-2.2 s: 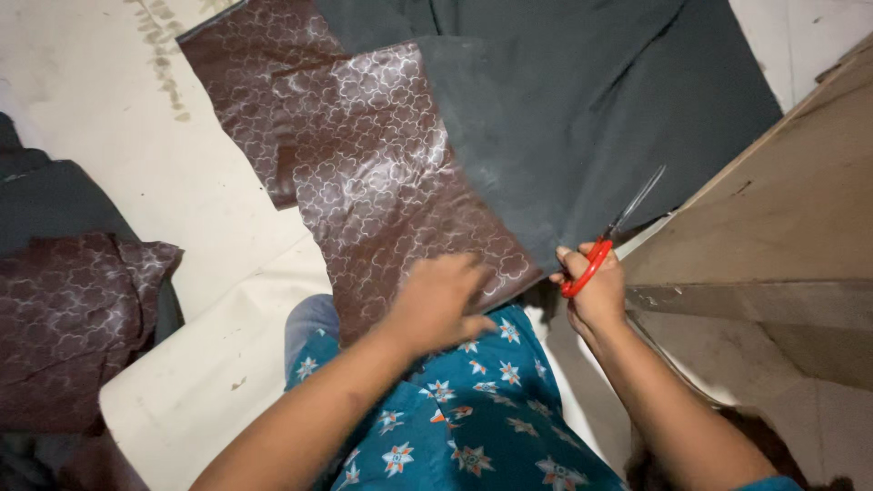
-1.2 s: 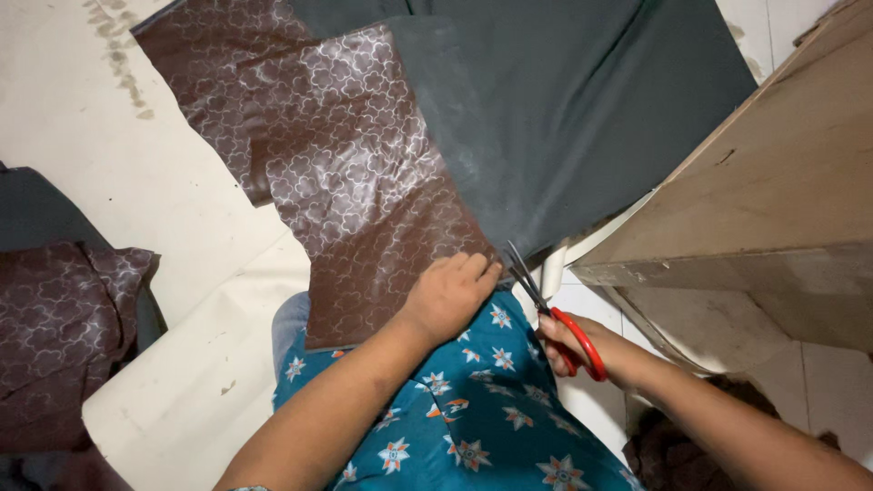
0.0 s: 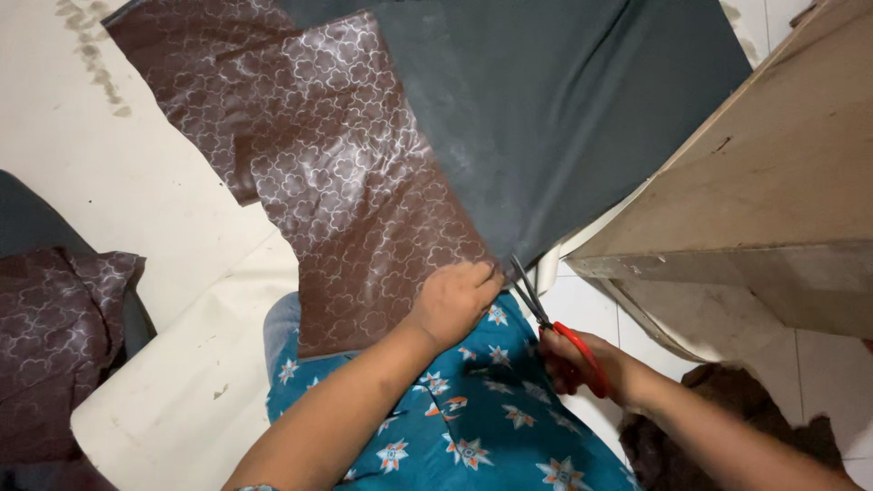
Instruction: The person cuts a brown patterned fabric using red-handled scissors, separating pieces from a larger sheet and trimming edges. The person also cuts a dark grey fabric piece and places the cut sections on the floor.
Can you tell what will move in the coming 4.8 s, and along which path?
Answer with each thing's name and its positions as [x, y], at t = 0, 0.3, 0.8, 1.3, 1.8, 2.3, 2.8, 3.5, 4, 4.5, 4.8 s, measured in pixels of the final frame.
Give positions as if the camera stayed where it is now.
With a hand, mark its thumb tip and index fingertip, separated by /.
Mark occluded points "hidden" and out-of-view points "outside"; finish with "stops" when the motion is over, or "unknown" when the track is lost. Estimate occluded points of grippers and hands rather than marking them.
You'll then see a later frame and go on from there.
red-handled scissors: [551, 325] [545, 322] [540, 315] [531, 307] [530, 309] [515, 292] [512, 286] [485, 232] [468, 189] [451, 169] [445, 165]
long brown flower-patterned fabric strip: [341, 164] [340, 164] [341, 163] [340, 164] [340, 164] [337, 158] [337, 161] [326, 156] [302, 155] [285, 155] [268, 151]
left hand: [490, 298]/[501, 280] [487, 295]/[496, 281] [491, 300]/[500, 285] [495, 300]/[501, 291] [491, 302]/[498, 287] [463, 287]/[470, 275] [480, 304]/[482, 294] [458, 303]/[459, 291] [436, 308]/[437, 295] [404, 325]/[405, 310] [361, 332]/[364, 315]
right hand: [549, 329]/[543, 356] [539, 326]/[543, 352] [537, 319]/[536, 355] [528, 308]/[523, 343] [531, 302]/[533, 347] [516, 286]/[506, 333] [515, 273]/[509, 320] [481, 226]/[489, 270] [465, 190]/[472, 232] [445, 164]/[452, 205] [434, 160]/[447, 198]

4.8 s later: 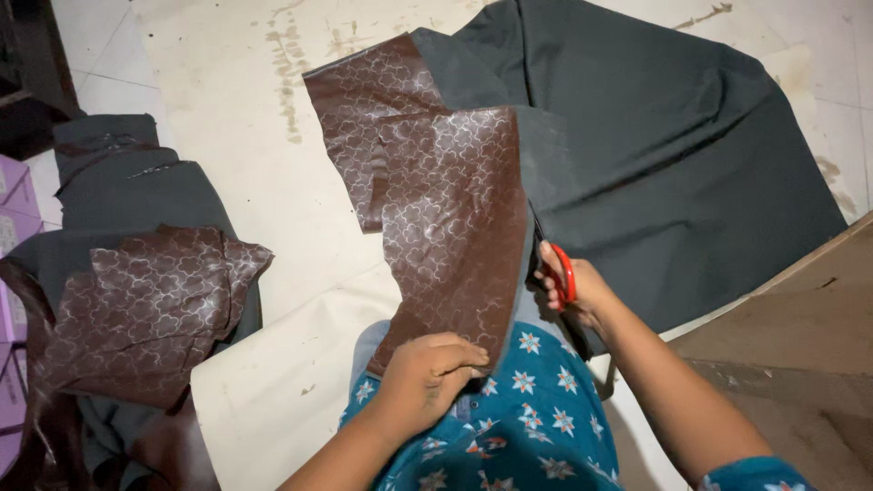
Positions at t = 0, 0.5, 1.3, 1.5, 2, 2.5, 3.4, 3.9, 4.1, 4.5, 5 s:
red-handled scissors: [550, 250] [532, 216] [516, 247] [524, 275] [527, 263] [522, 277] [540, 291] [534, 289] [532, 271] [528, 280] [509, 266]
long brown flower-patterned fabric strip: [443, 211] [446, 198] [446, 191] [451, 207] [457, 211] [446, 224] [450, 240] [440, 249] [441, 253] [432, 259] [419, 263]
left hand: [474, 373]/[481, 360] [429, 355]/[440, 346] [510, 238]/[488, 217] [505, 265]/[489, 260] [496, 273]/[486, 274] [486, 296]/[475, 301] [484, 337]/[475, 337] [469, 368]/[459, 369] [468, 382]/[456, 383] [444, 404]/[434, 402] [417, 415]/[404, 412]
right hand: [542, 243]/[542, 277] [530, 207]/[523, 241] [495, 261]/[490, 260] [500, 288]/[498, 287] [526, 259]/[508, 279] [517, 273]/[504, 300] [534, 287]/[525, 319] [528, 281]/[521, 312] [529, 267]/[524, 302] [526, 273]/[519, 307] [508, 263]/[496, 294]

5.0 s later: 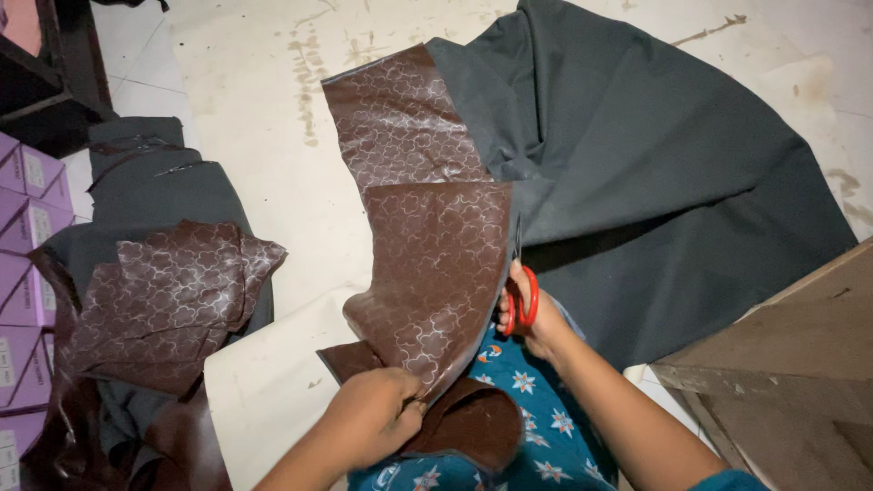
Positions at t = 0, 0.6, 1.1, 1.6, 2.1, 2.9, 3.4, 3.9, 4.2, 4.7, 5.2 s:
red-handled scissors: [518, 267] [622, 305] [548, 221] [515, 205] [538, 273] [517, 326] [502, 269] [488, 250] [475, 239] [455, 208] [450, 202]
long brown flower-patterned fabric strip: [430, 259] [432, 236] [439, 232] [386, 174] [390, 215] [399, 244] [401, 256] [396, 244] [385, 241] [375, 227] [374, 229]
large dark grey fabric sheet: [655, 180] [655, 180] [655, 180] [601, 163] [609, 176] stops
left hand: [424, 408]/[412, 405] [367, 244]/[363, 256] [371, 183]/[341, 208] [244, 33]/[213, 15] [379, 300]/[349, 309] [486, 291]/[458, 266] [469, 291]/[468, 288] [457, 290]/[457, 294] [433, 290]/[434, 292] [414, 307]/[415, 311] [408, 359]/[406, 349]
right hand: [518, 264]/[505, 295] [595, 302]/[598, 314] [531, 227]/[546, 219] [495, 217]/[504, 205] [519, 281]/[522, 270] [520, 340]/[518, 322] [497, 264]/[498, 297] [481, 246]/[484, 277] [470, 230]/[473, 263] [451, 204]/[453, 235] [444, 196]/[448, 226]

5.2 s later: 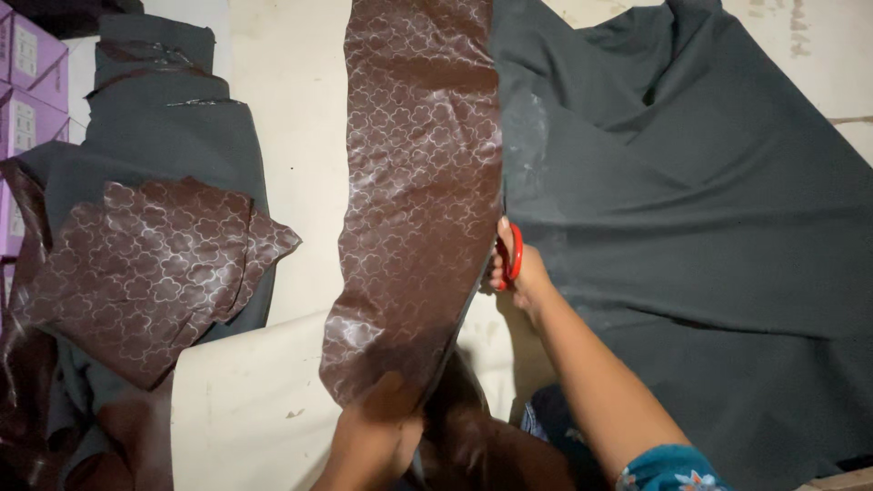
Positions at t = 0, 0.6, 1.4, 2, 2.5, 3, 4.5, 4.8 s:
red-handled scissors: [507, 229] [503, 237] [496, 243] [505, 315] [525, 289] [484, 282] [468, 227] [462, 210]
long brown flower-patterned fabric strip: [416, 245] [400, 250] [396, 275] [389, 283] [375, 262] [363, 255] [365, 237] [363, 231]
left hand: [413, 414]/[413, 399] [368, 460]/[382, 431] [342, 466]/[344, 446] [331, 255]/[317, 247] [305, 264]/[298, 269] [395, 258]/[390, 237] [420, 270]/[381, 228] [419, 274]/[381, 230]
right hand: [504, 222]/[496, 253] [496, 231]/[494, 258] [487, 243]/[485, 271] [497, 322]/[499, 342] [515, 302]/[525, 303] [480, 285]/[483, 311] [464, 229]/[468, 251] [458, 210]/[463, 235]

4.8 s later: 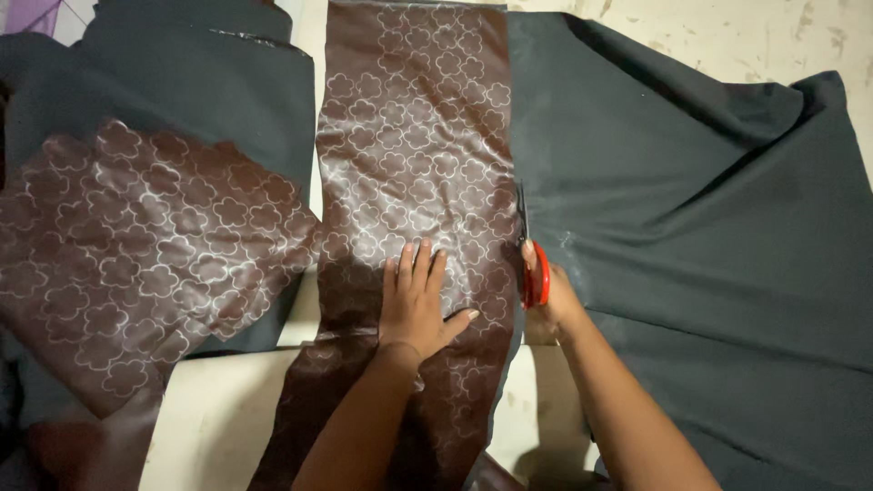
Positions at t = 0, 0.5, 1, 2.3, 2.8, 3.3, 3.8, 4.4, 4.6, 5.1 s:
red-handled scissors: [529, 245] [529, 240] [528, 225] [522, 158] [523, 144] [522, 122] [518, 107] [516, 271] [502, 286] [513, 309]
long brown flower-patterned fabric strip: [416, 245] [413, 241] [416, 239] [417, 230] [417, 229] [419, 231] [416, 230] [407, 239] [410, 245] [413, 293]
left hand: [471, 315]/[438, 250] [471, 316]/[440, 251] [469, 316]/[438, 253] [469, 318]/[438, 253] [466, 315]/[440, 259] [465, 316]/[439, 258] [467, 318]/[438, 259] [432, 290]/[436, 280] [434, 305]/[436, 280] [414, 403]/[411, 395]
right hand: [527, 247]/[519, 273] [532, 237]/[512, 256] [530, 222]/[522, 254] [523, 154]/[509, 183] [523, 135]/[513, 168] [518, 117]/[513, 147] [517, 97]/[511, 132] [501, 271]/[517, 285] [486, 303]/[498, 297] [478, 340]/[495, 330]

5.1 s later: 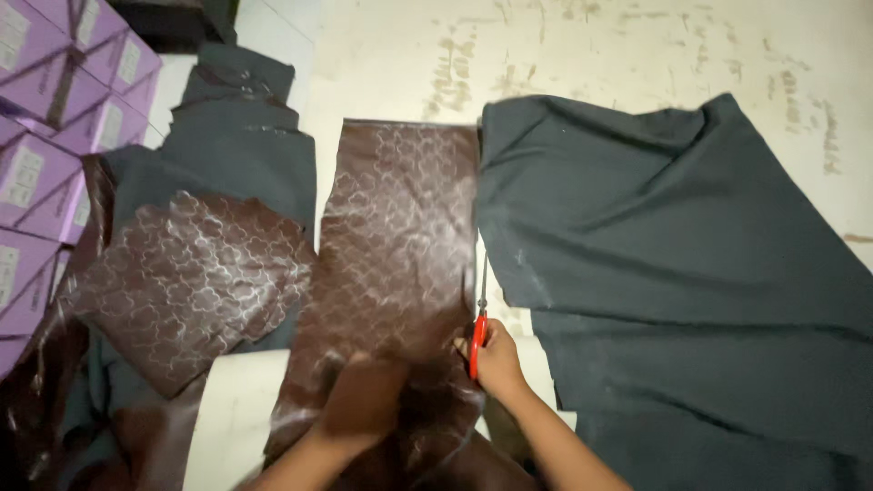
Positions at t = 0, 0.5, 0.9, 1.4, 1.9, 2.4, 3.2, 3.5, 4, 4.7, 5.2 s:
red-handled scissors: [482, 315] [476, 394] [522, 266] [552, 259] [525, 309] [491, 282] [478, 245] [482, 253] [478, 222] [476, 217] [481, 207]
large dark grey fabric sheet: [675, 293] [675, 293] [675, 293] [648, 270] [588, 237] stops
left hand: [401, 397]/[400, 393] [434, 271]/[423, 242] [425, 277]/[403, 247] [424, 281]/[405, 251] [421, 282]/[404, 254] [422, 281]/[403, 255] [421, 282]/[401, 253] [420, 280]/[400, 256] [416, 281]/[395, 267] stops
right hand: [455, 343]/[469, 335] [465, 415]/[478, 415] [515, 278]/[535, 267] [561, 273]/[570, 259] [520, 315]/[527, 317] [488, 280]/[483, 305] [473, 245]/[474, 266] [476, 252]/[474, 277] [472, 220]/[470, 246] [471, 215]/[474, 242] [480, 200]/[479, 232]

